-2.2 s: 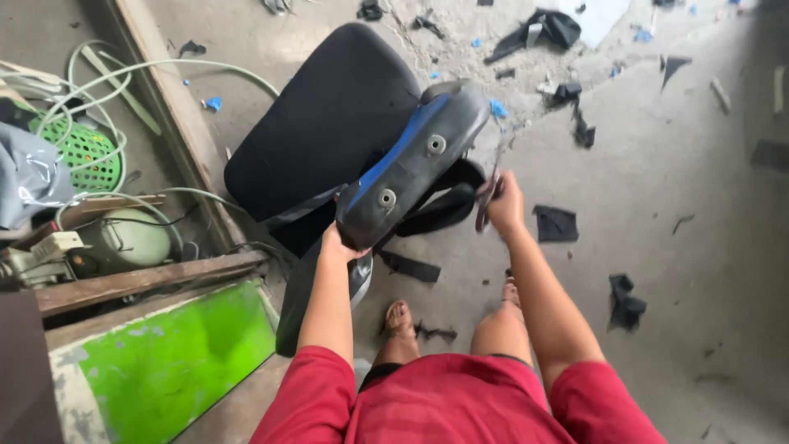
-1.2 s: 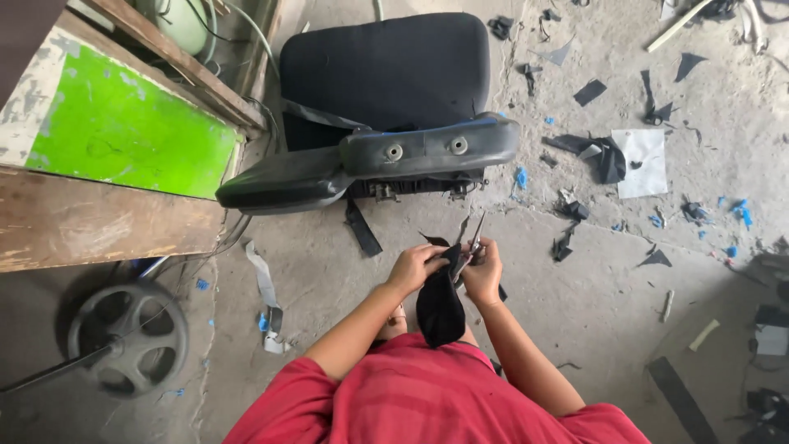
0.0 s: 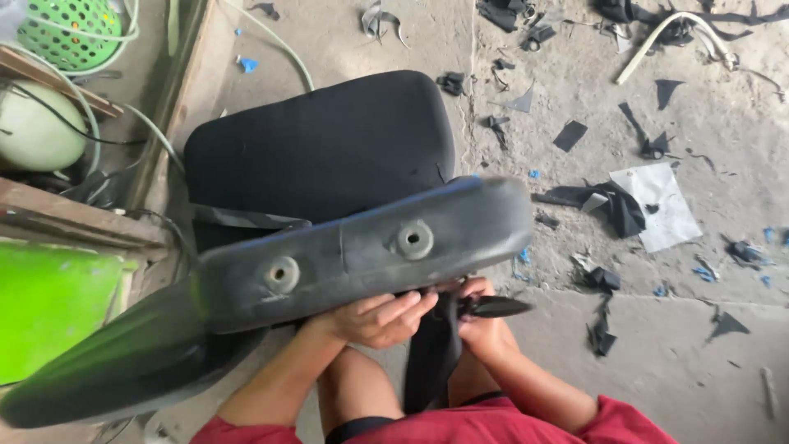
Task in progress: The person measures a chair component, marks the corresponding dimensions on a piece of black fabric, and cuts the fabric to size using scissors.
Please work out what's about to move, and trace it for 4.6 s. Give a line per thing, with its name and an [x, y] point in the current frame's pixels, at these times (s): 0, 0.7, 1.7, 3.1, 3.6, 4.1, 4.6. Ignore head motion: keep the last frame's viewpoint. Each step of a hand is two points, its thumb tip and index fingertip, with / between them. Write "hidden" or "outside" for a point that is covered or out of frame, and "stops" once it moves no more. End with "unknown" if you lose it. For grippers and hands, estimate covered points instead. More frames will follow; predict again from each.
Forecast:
large scissors with maroon handles: [483, 306] [494, 265] [601, 235] [622, 299] [562, 233] [542, 217] [567, 215]
black ribbed fabric piece: [433, 349] [411, 320] [366, 327] [394, 322] [403, 318] [391, 308] [384, 324]
left hand: [419, 326]/[418, 317] [413, 289]/[413, 289] [192, 337]/[176, 349] [180, 321]/[181, 308] [173, 328]/[177, 316] [160, 341]/[161, 323] [202, 362]/[187, 339]
right hand: [453, 327]/[469, 299] [439, 281]/[474, 262] [558, 220]/[603, 222] [565, 286]/[613, 285] [525, 234]/[569, 231] [515, 228]/[546, 213] [519, 222]/[555, 212]

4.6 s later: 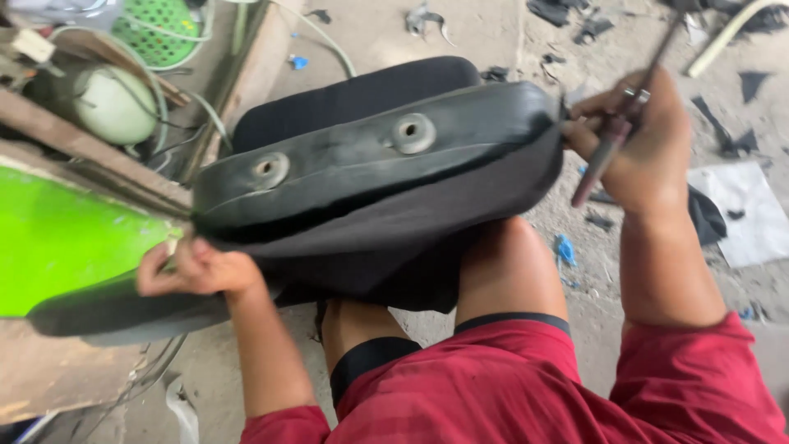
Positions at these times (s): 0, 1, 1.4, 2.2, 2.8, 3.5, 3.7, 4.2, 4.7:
large scissors with maroon handles: [630, 109] [652, 111] [652, 116] [651, 159] [560, 227] [571, 219] [567, 213] [564, 209] [626, 187]
black ribbed fabric piece: [394, 234] [392, 239] [407, 234] [418, 220] [415, 223] [409, 221] [407, 220] [427, 217] [413, 228]
left hand: [196, 251]/[189, 234] [299, 230]/[330, 205] [354, 218]/[335, 207] [354, 221]/[338, 196] [376, 221]/[352, 191] [374, 236]/[336, 205] [366, 237]/[326, 204] [364, 241]/[324, 205] [372, 235]/[339, 203]
right hand: [565, 128]/[613, 104] [597, 112]/[650, 91] [583, 117]/[646, 98] [576, 166]/[620, 161] [533, 217]/[566, 219] [536, 219]/[565, 203] [540, 221]/[562, 202] [554, 216]/[564, 201] [579, 193]/[597, 177]

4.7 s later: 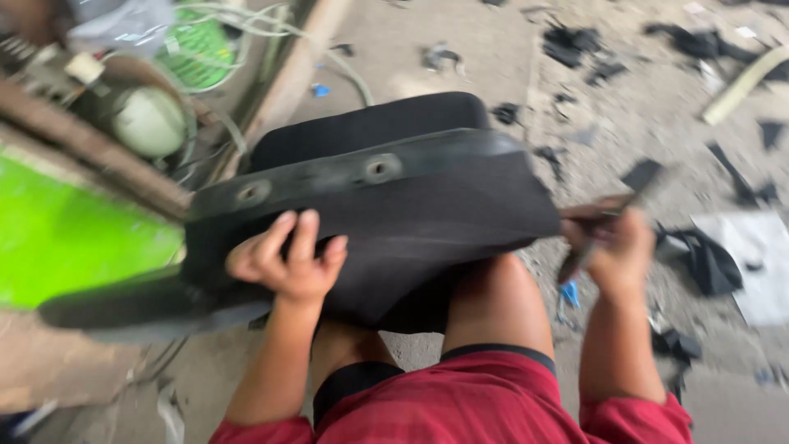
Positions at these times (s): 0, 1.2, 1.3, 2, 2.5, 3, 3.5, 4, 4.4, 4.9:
large scissors with maroon handles: [604, 222] [435, 179] [433, 176] [383, 177] [360, 172] [573, 238] [548, 217] [610, 240] [527, 255] [522, 248]
black ribbed fabric piece: [388, 247] [355, 272] [356, 268] [334, 244] [298, 255] [437, 205] [346, 252] [417, 224] [429, 209] [421, 209]
left hand: [342, 249]/[312, 217] [350, 238]/[330, 213] [343, 233]/[329, 216] [427, 273]/[430, 261] [467, 219]/[467, 207] [464, 238]/[479, 230] [423, 239]/[429, 241] [437, 247]/[441, 232] [442, 238]/[452, 227] [449, 239]/[457, 227]
right hand: [559, 225]/[577, 211] [403, 209]/[459, 173] [402, 208]/[458, 172] [386, 196]/[417, 173] [391, 192]/[398, 165] [540, 243]/[558, 208] [527, 248]/[544, 200] [571, 256]/[610, 190] [503, 271]/[538, 230] [501, 258]/[521, 225]

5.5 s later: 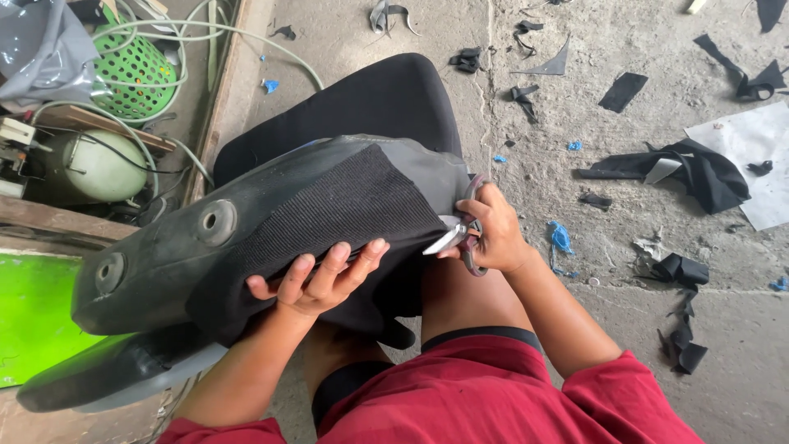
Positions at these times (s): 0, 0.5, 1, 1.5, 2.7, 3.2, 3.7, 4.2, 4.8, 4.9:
large scissors with maroon handles: [465, 231] [467, 230] [467, 231] [464, 243] [465, 213] [459, 202] [468, 189] [479, 162] [476, 134] [475, 132]
black ribbed fabric piece: [333, 234] [335, 232] [330, 235] [318, 243] [326, 241] [332, 231] [326, 256] [312, 239] [305, 241] [303, 242]
left hand: [375, 246]/[377, 233] [376, 252]/[382, 234] [376, 261]/[385, 236] [377, 262]/[386, 237] [385, 247]/[393, 238] [393, 237]/[393, 229] [418, 239]/[413, 227] [415, 230]/[412, 213] [417, 230]/[411, 206] [417, 229]/[412, 206]
right hand: [440, 254]/[457, 204] [439, 249]/[459, 207] [439, 247]/[460, 210] [442, 261]/[455, 214] [444, 243]/[457, 187] [449, 225]/[452, 173] [479, 206]/[473, 157] [514, 154]/[469, 131] [501, 145]/[454, 110] [496, 155]/[454, 109]

